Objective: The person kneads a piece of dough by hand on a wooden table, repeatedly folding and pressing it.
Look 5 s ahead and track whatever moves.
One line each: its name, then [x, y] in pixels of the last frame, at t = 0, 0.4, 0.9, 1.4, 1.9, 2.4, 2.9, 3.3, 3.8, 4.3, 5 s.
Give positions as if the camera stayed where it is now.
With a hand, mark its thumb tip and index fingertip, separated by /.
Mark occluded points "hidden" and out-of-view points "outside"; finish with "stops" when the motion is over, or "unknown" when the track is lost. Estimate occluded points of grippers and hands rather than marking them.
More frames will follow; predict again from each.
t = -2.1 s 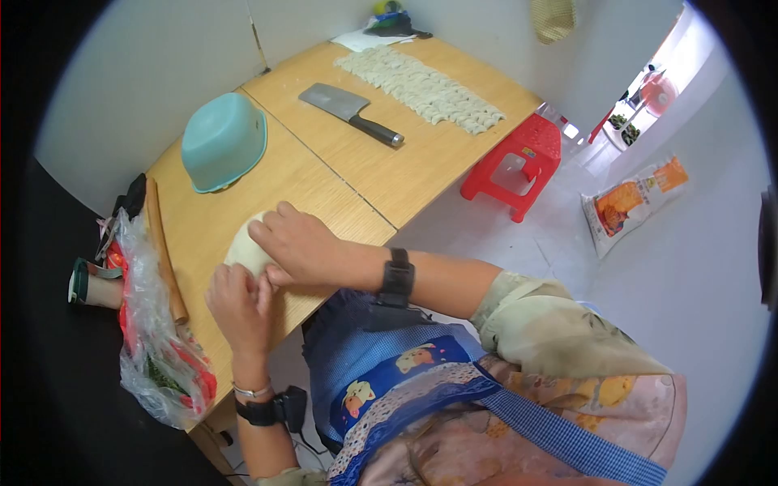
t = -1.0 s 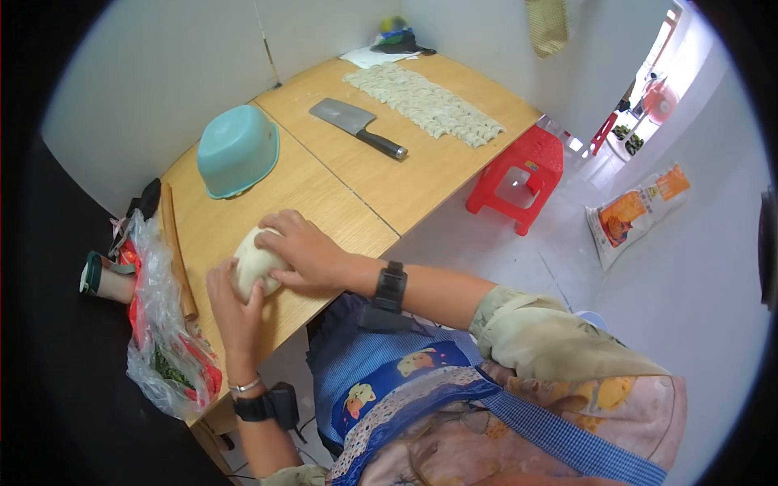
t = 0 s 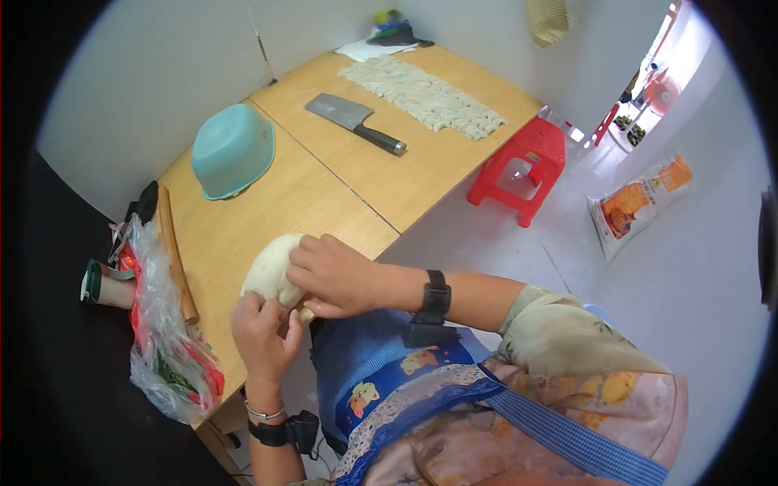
large lump of white dough: [278, 272] [255, 247] [253, 253] [273, 263] [268, 277] [271, 261] [292, 245] [298, 249] [304, 247] [288, 255] [286, 249]
left hand: [291, 315]/[277, 321] [245, 240]/[237, 254] [236, 235]/[236, 231] [270, 284]/[249, 270] [267, 314]/[224, 300] [246, 279]/[226, 271] [265, 216]/[261, 202] [290, 255]/[268, 224] [294, 246]/[285, 230] [304, 283]/[286, 265] [245, 281]/[270, 250]
right hand: [315, 299]/[303, 282] [262, 244]/[256, 222] [256, 243]/[248, 218] [298, 281]/[278, 256] [302, 281]/[286, 244] [302, 273]/[311, 230] [301, 271]/[317, 245] [322, 249]/[319, 216] [317, 251]/[302, 220] [290, 264]/[262, 241] [293, 262]/[272, 241]

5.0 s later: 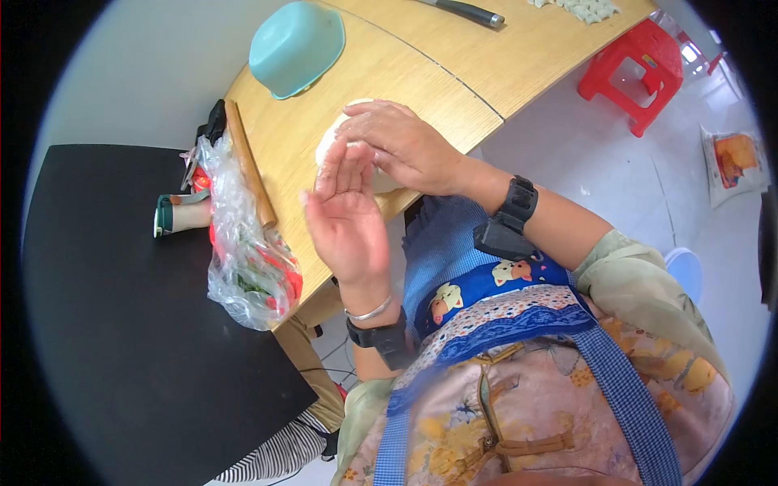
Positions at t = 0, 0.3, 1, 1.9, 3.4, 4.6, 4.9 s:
left hand: [304, 187]/[338, 146] [295, 208]/[353, 140] [385, 184]/[387, 167] [367, 183]/[377, 162] [370, 185]/[344, 144] [382, 174]/[360, 136] [375, 169]/[365, 139]
right hand: [368, 157]/[339, 135] [377, 140]/[355, 123] [383, 183]/[382, 167] [395, 126]/[393, 121] [379, 190]/[374, 181] [383, 169]/[384, 169] [379, 176]/[374, 173]

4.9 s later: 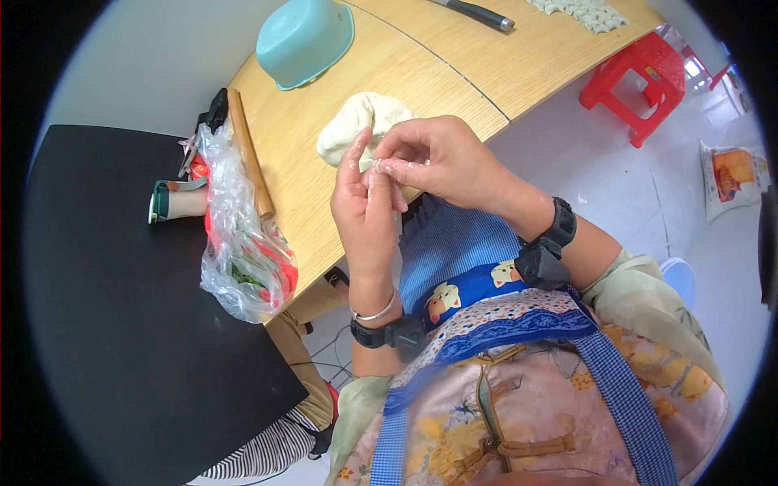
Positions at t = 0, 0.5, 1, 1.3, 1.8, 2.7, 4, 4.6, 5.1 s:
large lump of white dough: [367, 134] [370, 141] [379, 127] [363, 127] [384, 126] [364, 122] [349, 182] hidden hidden
left hand: [381, 161]/[372, 131] [298, 149]/[290, 127] [353, 93]/[334, 82] [324, 59]/[329, 71] [386, 131]/[356, 103] [321, 66]/[327, 71] [376, 172]/[337, 136] [300, 150]/[273, 141] [311, 77]/[315, 82]
right hand: [386, 168]/[380, 165] [374, 116]/[377, 107] [334, 150]/[323, 131] [320, 130]/[320, 112] [345, 171]/[331, 146] [323, 118]/[326, 95] [399, 220]/[407, 188] [299, 176]/[292, 159] [310, 133]/[312, 119]

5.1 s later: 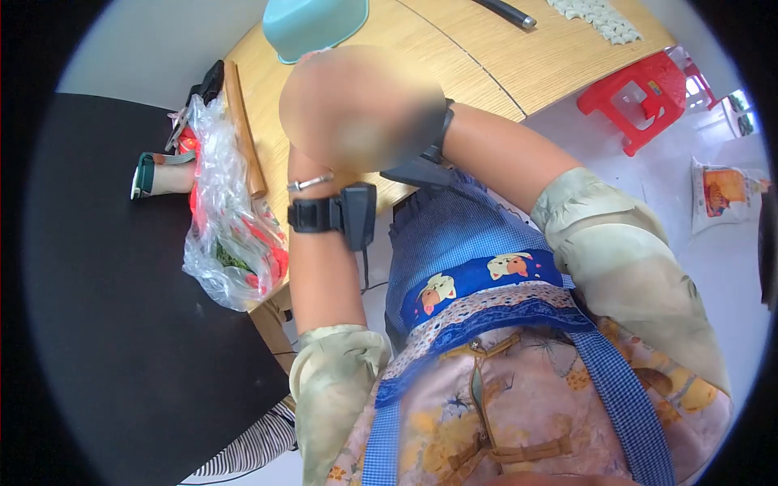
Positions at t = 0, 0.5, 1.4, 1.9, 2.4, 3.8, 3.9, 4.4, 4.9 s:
large lump of white dough: hidden [383, 118] [374, 107] [383, 117] [385, 125] [331, 124] [332, 127] [337, 145] [342, 152]
left hand: [326, 47]/[327, 55] [338, 110]/[313, 90] [350, 36]/[348, 38] [364, 56]/[360, 71] [399, 129]/[381, 125] [288, 105]/[292, 119] [291, 111]/[294, 122] [313, 148]/[299, 149] [315, 154]/[300, 151]
right hand: [316, 107]/[319, 93] [321, 137]/[313, 117] [348, 84]/[338, 59] [353, 87]/[356, 65] [397, 153]/[389, 123] [317, 101]/[316, 86] [323, 107]/[319, 86] [350, 136]/[337, 102] [354, 144]/[340, 110]

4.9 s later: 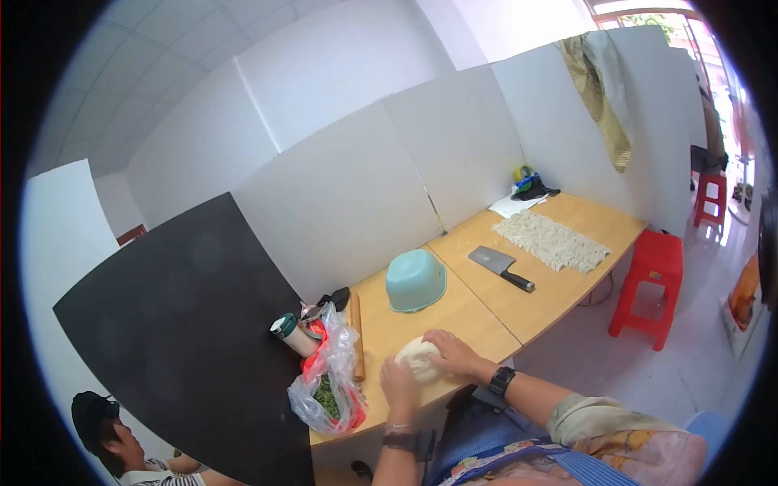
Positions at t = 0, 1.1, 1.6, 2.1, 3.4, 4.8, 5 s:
large lump of white dough: [419, 362] [419, 348] [428, 364] [425, 350] [416, 340] [415, 341] [422, 351]
left hand: [404, 360]/[396, 358] [404, 337]/[395, 329] [420, 377]/[412, 358] [425, 350]/[411, 337] [407, 362]/[392, 348] [408, 358]/[398, 347] [418, 370]/[406, 354]
right hand: [427, 357]/[423, 339] [416, 338]/[417, 325] [438, 372]/[433, 351] [427, 350]/[425, 332] [440, 349]/[433, 336] [436, 352]/[424, 336] [439, 366]/[430, 346]

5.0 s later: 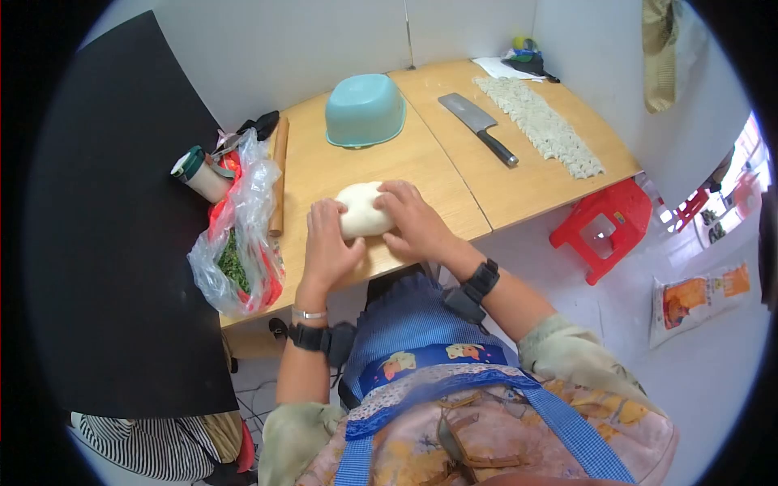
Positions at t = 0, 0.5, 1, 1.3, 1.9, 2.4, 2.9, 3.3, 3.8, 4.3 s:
large lump of white dough: [365, 209] [371, 229] [357, 192] [354, 192] [377, 213] [376, 200] [384, 227] [377, 208] [378, 201] [362, 187]
left hand: [355, 234]/[343, 210] [375, 258]/[357, 263] [353, 175]/[339, 180] [344, 172]/[334, 167] [377, 227]/[358, 200] [351, 166]/[338, 161] [386, 242]/[369, 208] [370, 212]/[359, 183] [357, 213]/[351, 185] [330, 206]/[322, 185]
right hand: [386, 233]/[379, 204] [391, 255]/[390, 234] [362, 181]/[368, 164] [363, 178]/[368, 156] [395, 228]/[390, 193] [394, 180]/[396, 160] [395, 242]/[396, 210] [384, 217]/[382, 180] [395, 206]/[390, 177] [400, 193]/[391, 179]

